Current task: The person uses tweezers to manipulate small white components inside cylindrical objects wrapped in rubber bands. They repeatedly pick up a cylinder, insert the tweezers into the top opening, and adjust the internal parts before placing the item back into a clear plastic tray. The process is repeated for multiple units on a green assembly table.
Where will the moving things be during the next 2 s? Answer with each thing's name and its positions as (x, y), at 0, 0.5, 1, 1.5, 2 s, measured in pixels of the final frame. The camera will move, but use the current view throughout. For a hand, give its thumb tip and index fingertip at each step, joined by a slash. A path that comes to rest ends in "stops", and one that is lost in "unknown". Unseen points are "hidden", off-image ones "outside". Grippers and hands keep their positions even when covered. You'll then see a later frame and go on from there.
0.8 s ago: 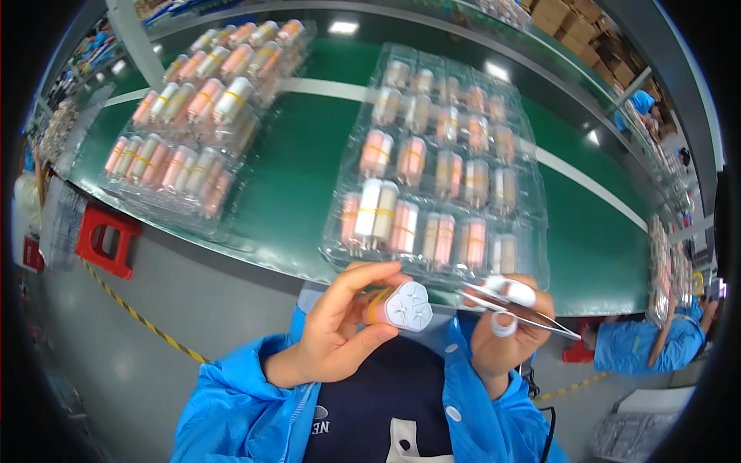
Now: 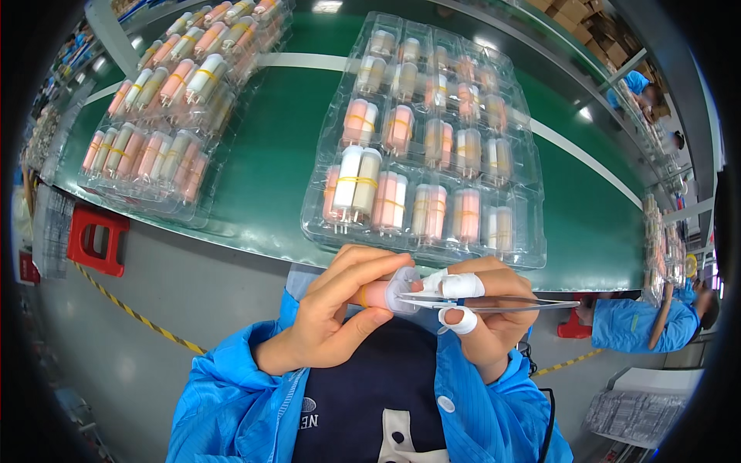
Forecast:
right hand: (436, 312)/(448, 283) (436, 305)/(445, 281) (438, 303)/(447, 281) (430, 301)/(430, 282) (433, 306)/(443, 287)

